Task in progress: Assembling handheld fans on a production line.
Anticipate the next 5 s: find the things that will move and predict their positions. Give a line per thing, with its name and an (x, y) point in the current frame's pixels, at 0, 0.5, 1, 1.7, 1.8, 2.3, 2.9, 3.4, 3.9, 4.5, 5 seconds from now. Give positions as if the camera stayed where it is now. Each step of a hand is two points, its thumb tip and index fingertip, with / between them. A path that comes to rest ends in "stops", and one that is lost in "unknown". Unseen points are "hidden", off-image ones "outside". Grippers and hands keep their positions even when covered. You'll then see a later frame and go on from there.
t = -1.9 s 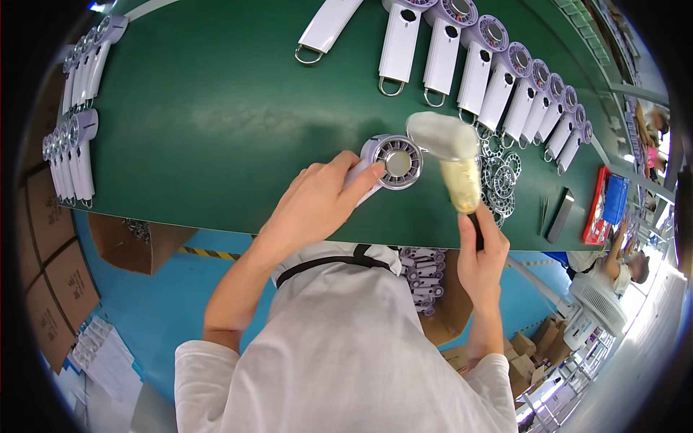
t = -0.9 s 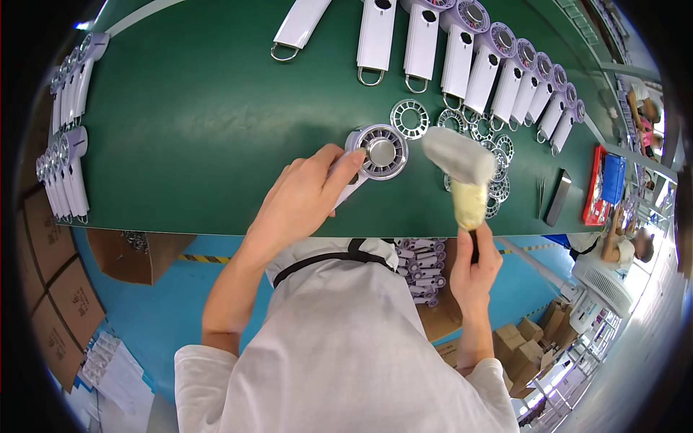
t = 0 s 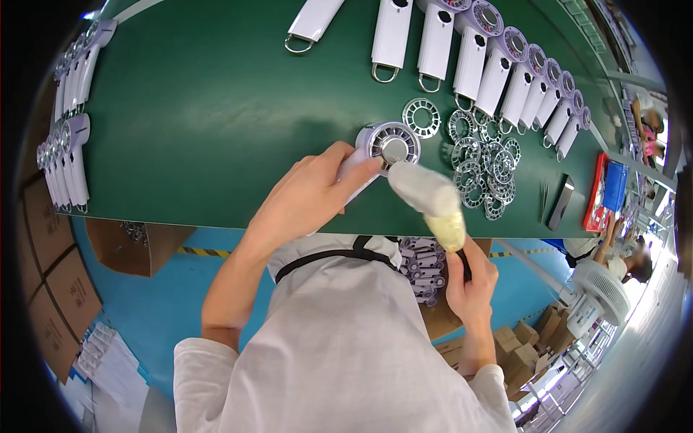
mallet with cloth-wrapped head: (444, 224) (430, 197) (491, 189) (405, 151) (377, 161) (364, 161) (535, 188) stops
lilac handheld fan: (363, 168) (358, 169) (360, 167) (208, 114) (139, 93) (109, 48) stops
lilac handheld fan: (319, 11) (319, 11) (319, 11) (319, 11) (319, 11) (319, 11) outside (306, 15) (298, 114) (346, 149) (351, 151)
left hand: (374, 159)/(349, 175) (382, 175)/(347, 175) (377, 167)/(350, 171) (243, 117)/(203, 97) (170, 85)/(145, 88) (128, 30)/(115, 39) outside (299, 22)/(274, 23) (317, 108)/(300, 96) (363, 154)/(340, 134) (370, 158)/(342, 137)
right hand: (450, 250)/(456, 227) (431, 230)/(438, 204) (473, 225)/(474, 212) (422, 188)/(429, 171) (407, 188)/(411, 172) (397, 190)/(408, 174) (524, 209)/(530, 208) (508, 170)/(516, 169) (366, 160)/(368, 142) (375, 135)/(392, 66) (376, 136)/(387, 69)

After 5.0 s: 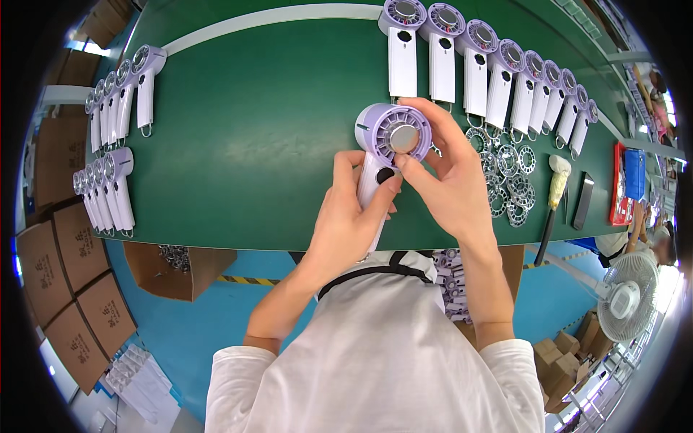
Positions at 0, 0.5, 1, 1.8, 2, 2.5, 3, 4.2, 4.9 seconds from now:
lilac handheld fan: (381, 176) (378, 177) (372, 182) (311, 175) (316, 175) (367, 198) (381, 201) (392, 208) (380, 191)
chrome grille ring: hidden hidden hidden (373, 198) (377, 193) (429, 185) (419, 177) (405, 185) (397, 165)
left hand: (397, 181)/(373, 165) (393, 180)/(374, 166) (385, 184)/(368, 167) (329, 162)/(317, 161) (332, 163)/(319, 160) (391, 205)/(365, 182) (405, 210)/(380, 190) (386, 190)/(381, 196) (382, 170)/(373, 187)
right hand: (400, 161)/(402, 103) (396, 163)/(402, 103) (393, 160)/(395, 122) (392, 198)/(400, 187) (394, 193)/(403, 182) (424, 171)/(423, 154) (405, 165)/(404, 148) (447, 193)/(455, 148) (551, 218)/(538, 211)

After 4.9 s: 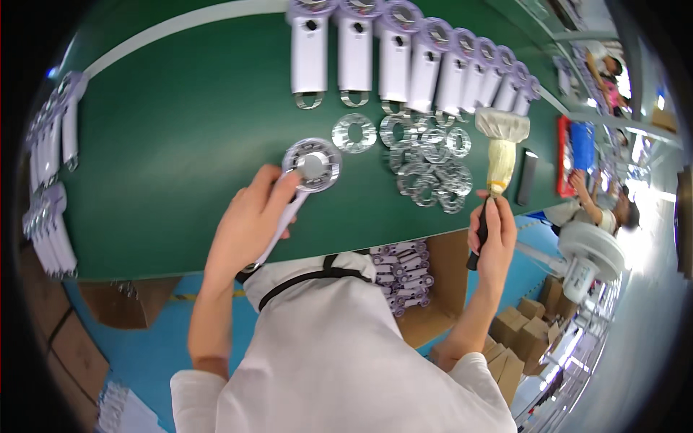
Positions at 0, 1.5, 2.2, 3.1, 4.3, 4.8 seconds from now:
mallet with cloth-wrapped head: (499, 173) (404, 198) (439, 194) (509, 188) (496, 175) (496, 175)
lilac handheld fan: (290, 197) (293, 199) (270, 181) (97, 82) (86, 101) (86, 101)
lilac handheld fan: (310, 45) (310, 45) (310, 45) (310, 45) (289, 150) (304, 175)
chrome grille ring: (313, 165) (315, 165) (286, 147) (104, 48) (83, 65) (83, 65)
left hand: (294, 173)/(292, 190) (301, 171)/(294, 191) (290, 175)/(269, 172) (109, 72)/(93, 75) (315, 146)/(282, 134) (331, 175)/(293, 159)
right hand: (492, 202)/(478, 196) (408, 228)/(412, 202) (430, 226)/(434, 212) (498, 206)/(502, 202) (344, 144)/(370, 83) (328, 157)/(337, 89)

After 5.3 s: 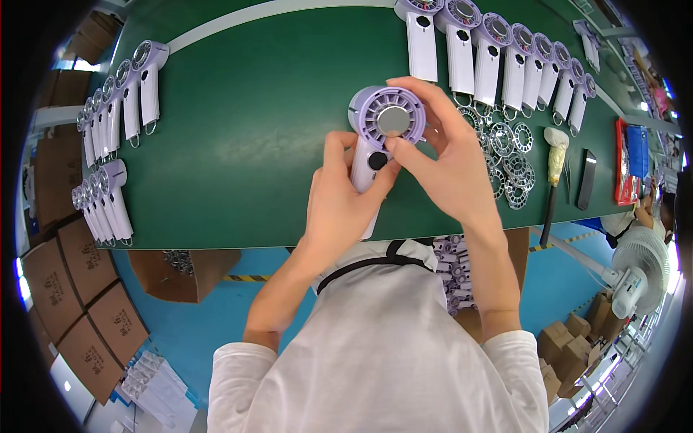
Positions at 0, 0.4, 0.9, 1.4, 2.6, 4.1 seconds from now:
lilac handheld fan: (374, 162) (335, 162) (340, 165) (339, 168) (368, 177) (373, 183)
chrome grille ring: (427, 122) (426, 122) (426, 122) (427, 126) (403, 159) (410, 165)
left hand: (396, 165)/(362, 149) (355, 156)/(333, 147) (362, 160)/(337, 151) (363, 164)/(336, 157) (394, 175)/(368, 169) (386, 173)/(374, 173)
right hand: (395, 145)/(394, 86) (447, 126)/(450, 115) (424, 115)/(442, 112) (425, 124)/(424, 107) (417, 147)/(421, 133) (421, 147)/(428, 137)

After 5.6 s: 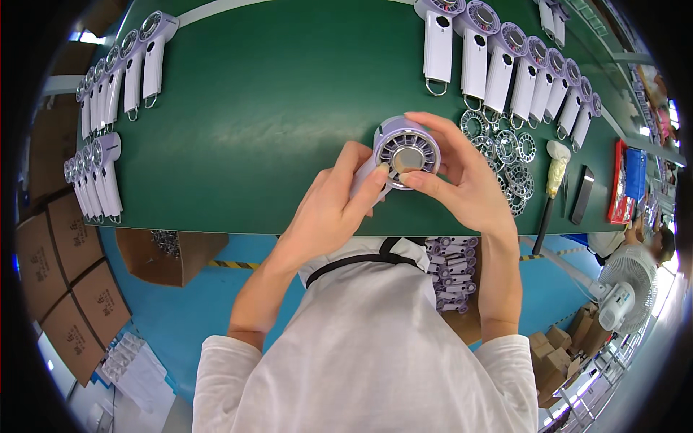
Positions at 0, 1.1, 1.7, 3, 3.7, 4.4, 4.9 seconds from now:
mallet with cloth-wrapped head: (554, 182) (554, 182) (514, 150) (464, 170) (433, 182) (548, 169) (560, 192)
lilac handheld fan: (375, 180) (336, 166) (342, 161) (346, 160) (345, 162) (218, 65) (182, 29)
chrome grille ring: (408, 158) (363, 131) (366, 125) (365, 126) (366, 129) (218, 31) (183, 2)
left hand: (383, 170)/(372, 167) (329, 131)/(337, 152) (357, 139)/(346, 155) (357, 143)/(344, 158) (358, 143)/(345, 157) (252, 67)/(219, 65) (201, 29)/(180, 35)
right hand: (404, 183)/(407, 116) (541, 159)/(543, 153) (514, 192)/(515, 180) (468, 204)/(478, 179) (456, 214)/(462, 190) (533, 194)/(538, 187) (548, 209)/(553, 209)

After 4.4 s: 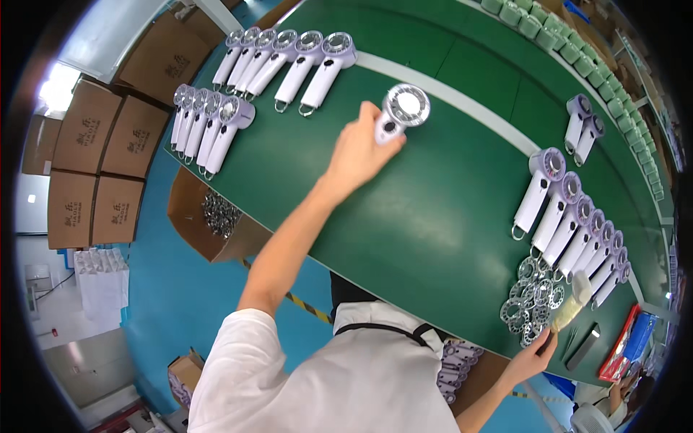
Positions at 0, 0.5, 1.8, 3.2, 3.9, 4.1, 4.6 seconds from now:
mallet with cloth-wrapped head: (566, 314) (567, 336) (572, 322) (571, 312) stops
lilac handheld fan: (390, 128) (364, 68) hidden (360, 80) stops
lilac handheld fan: (575, 121) (575, 121) (523, 72) (428, 244) (441, 254) (437, 253) (432, 246)
lilac handheld fan: (588, 139) (588, 139) (540, 93) (467, 261) stops
chrome grille ring: (407, 104) (377, 45) hidden (377, 53) stops
left hand: (403, 141)/(379, 120) (371, 74)/(353, 66) (525, 104)/(512, 75) (425, 252)/(423, 230) (436, 262)/(435, 241) (434, 259)/(432, 238) (427, 253)/(425, 232)
right hand: (546, 331)/(552, 327) (552, 348)/(556, 350) (549, 336)/(561, 337) (461, 266)/(458, 251) (463, 271)/(460, 256) stops

